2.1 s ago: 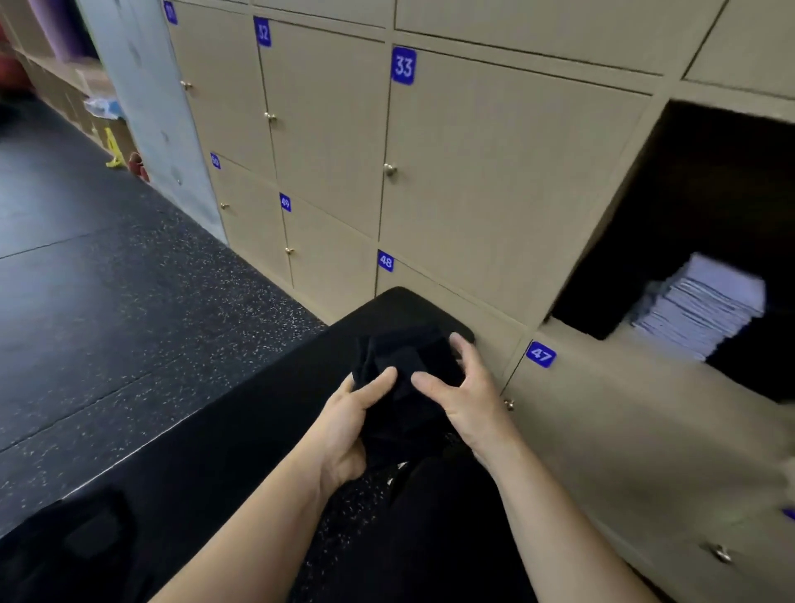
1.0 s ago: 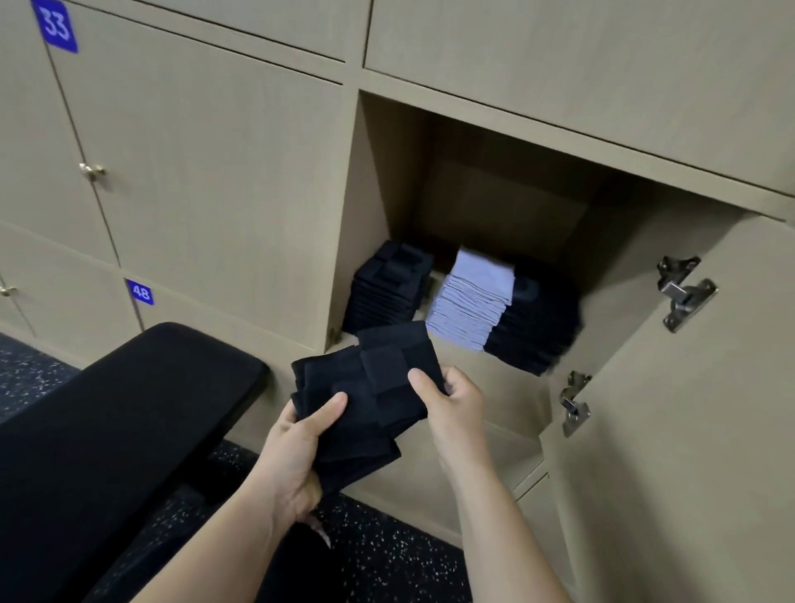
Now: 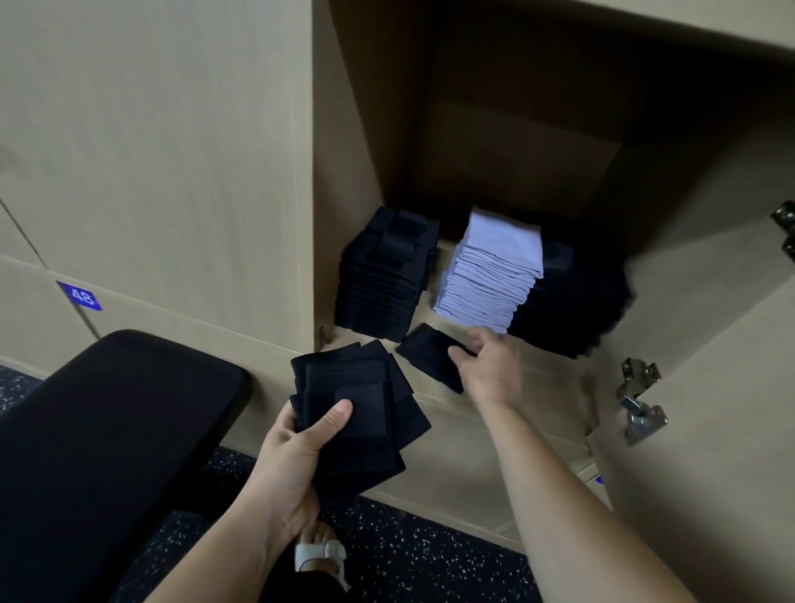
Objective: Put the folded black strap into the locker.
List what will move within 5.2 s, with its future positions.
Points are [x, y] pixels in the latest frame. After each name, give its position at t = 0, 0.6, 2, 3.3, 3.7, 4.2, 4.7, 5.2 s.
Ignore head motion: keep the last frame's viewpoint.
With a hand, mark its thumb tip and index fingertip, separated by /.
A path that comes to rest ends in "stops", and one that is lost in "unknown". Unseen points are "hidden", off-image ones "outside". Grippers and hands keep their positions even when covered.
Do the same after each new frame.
bunch of folded black straps: [354, 416] [373, 423] [330, 517] [354, 488] [369, 424] [376, 405] stops
folded black strap: hidden hidden hidden [470, 391] [503, 345] [448, 334] [439, 340] [440, 344]
left hand: [355, 408]/[349, 390] [371, 416]/[366, 398] [352, 486]/[335, 443] [364, 447]/[347, 419] [368, 401]/[357, 383] [377, 388]/[371, 371] stops
right hand: [450, 347]/[465, 332] [459, 364]/[449, 343] [339, 522]/[362, 481] [491, 410]/[498, 410] [520, 345]/[534, 355] [468, 324]/[465, 322] [463, 329]/[470, 343] [435, 325]/[432, 335]

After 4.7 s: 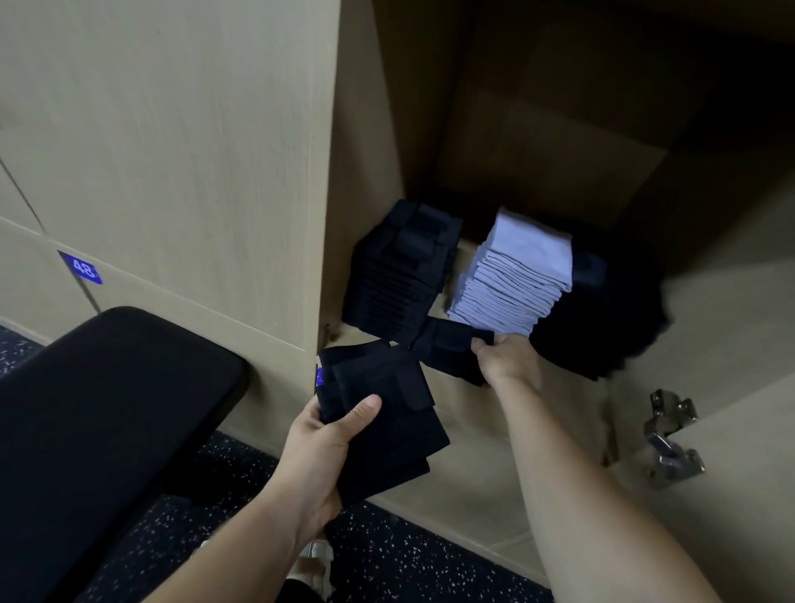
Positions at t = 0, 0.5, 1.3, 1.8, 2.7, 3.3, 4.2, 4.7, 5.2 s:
bunch of folded black straps: [380, 420] [374, 428] [356, 503] [380, 478] [386, 419] [373, 416] [366, 421] [343, 466] [291, 417]
folded black strap: hidden hidden [412, 457] [453, 423] [477, 392] [464, 344] [452, 349] [466, 356] [466, 356]
left hand: [384, 403]/[378, 383] [380, 409]/[373, 384] [372, 457]/[354, 430] [401, 439]/[387, 412] [400, 406]/[389, 386] [383, 403]/[375, 383] [375, 399]/[369, 380] [268, 403]/[346, 418] [291, 444]/[297, 470]
right hand: [477, 338]/[483, 353] [451, 336]/[445, 346] [430, 453]/[433, 455] [470, 418]/[467, 412] [473, 357]/[477, 349] [485, 334]/[503, 340] [464, 363]/[469, 354] [354, 484]/[384, 463] [424, 495]/[456, 507]

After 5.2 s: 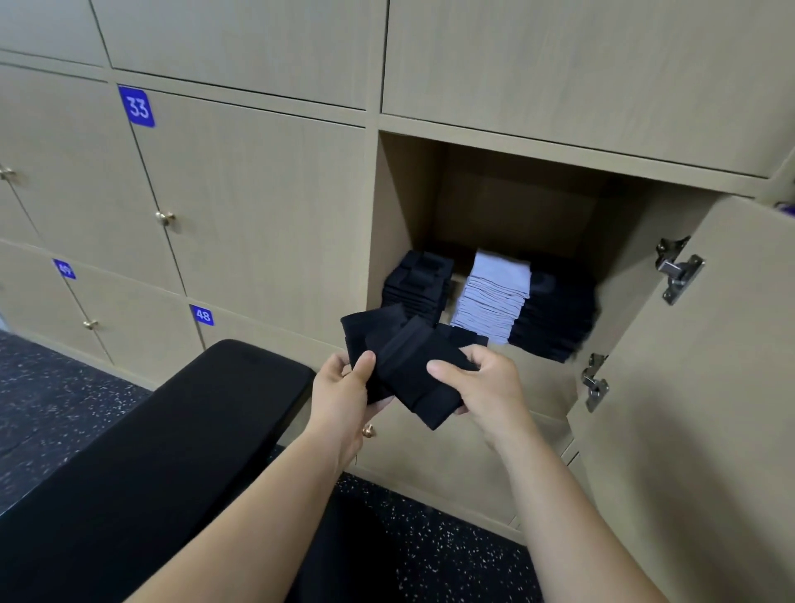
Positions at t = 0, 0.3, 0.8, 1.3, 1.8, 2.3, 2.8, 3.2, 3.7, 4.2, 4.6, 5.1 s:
bunch of folded black straps: [370, 342] [376, 344] [391, 351] [391, 336] [406, 351] [407, 356] [410, 354] [412, 357] [424, 378] [417, 404] [435, 397] [464, 350]
folded black strap: [424, 372] [427, 379] [440, 376] [442, 358] [477, 327] [460, 337] stops
left hand: [371, 355]/[374, 364] [379, 359]/[383, 364] [398, 369]/[393, 369] [396, 355]/[394, 359] [397, 363]/[396, 364] [399, 370]/[398, 368] [403, 367]/[401, 365] [404, 364]/[404, 363] [399, 377]/[396, 387] [400, 378]/[406, 371] [402, 396]/[409, 380] [427, 361]/[432, 350]
right hand: [429, 366]/[443, 370] [426, 389]/[428, 373] [441, 364]/[445, 371] [442, 364]/[446, 359] [482, 332]/[485, 326] [465, 338]/[469, 334] [467, 335]/[480, 337] [452, 333]/[457, 325] [434, 366]/[440, 358] [422, 380]/[428, 357] [453, 394]/[464, 401] [476, 365]/[481, 369]

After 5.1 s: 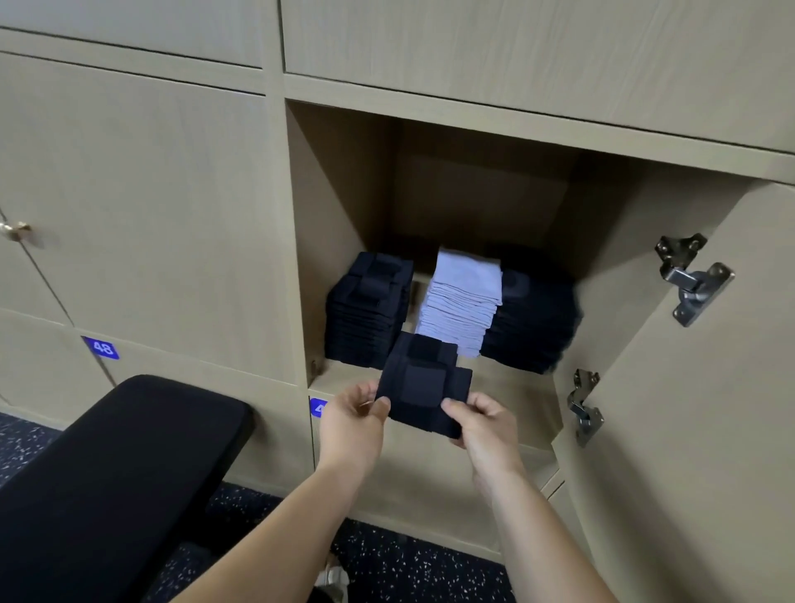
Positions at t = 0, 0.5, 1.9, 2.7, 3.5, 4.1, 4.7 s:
bunch of folded black straps: [425, 393] [432, 339] [420, 347] stops
left hand: [381, 401]/[387, 387] [390, 369]/[380, 348] [119, 537]/[104, 473] unknown
right hand: [442, 402]/[449, 409] [450, 342]/[458, 346] [267, 445]/[294, 390] outside unknown

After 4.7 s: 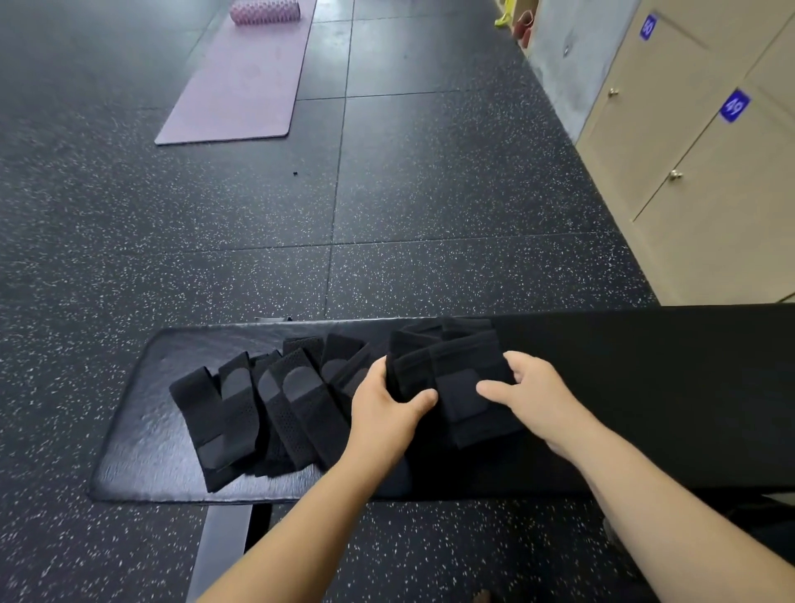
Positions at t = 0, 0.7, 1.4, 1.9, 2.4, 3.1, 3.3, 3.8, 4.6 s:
bunch of folded black straps: [452, 385] [491, 365] [562, 360] outside hidden hidden outside outside outside
left hand: [434, 397]/[416, 368] [472, 376]/[467, 364] [530, 374]/[545, 360] outside unknown
right hand: [482, 392]/[483, 383] [498, 356]/[505, 354] [565, 369]/[559, 362] outside unknown

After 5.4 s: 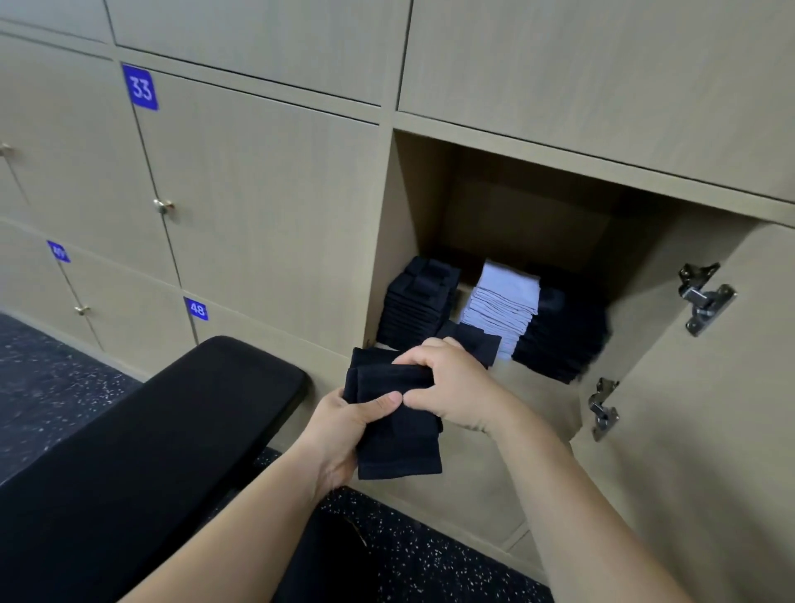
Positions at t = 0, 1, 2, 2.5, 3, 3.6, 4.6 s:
bunch of folded black straps: [395, 416] [389, 385] [403, 375] [404, 370] [401, 400] [400, 420] [418, 361]
folded black strap: hidden [445, 394] [468, 339] [467, 341] [472, 339] [472, 339] hidden
left hand: [403, 398]/[398, 387] [395, 385]/[393, 373] [404, 373]/[402, 366] [406, 368]/[404, 360] [404, 398]/[403, 386] [389, 399]/[411, 399] [395, 355]/[407, 345]
right hand: [404, 392]/[389, 366] [467, 396]/[477, 398] [481, 336]/[487, 339] [491, 337]/[505, 339] [406, 370]/[403, 339] [414, 367]/[421, 370] [496, 360]/[500, 370]

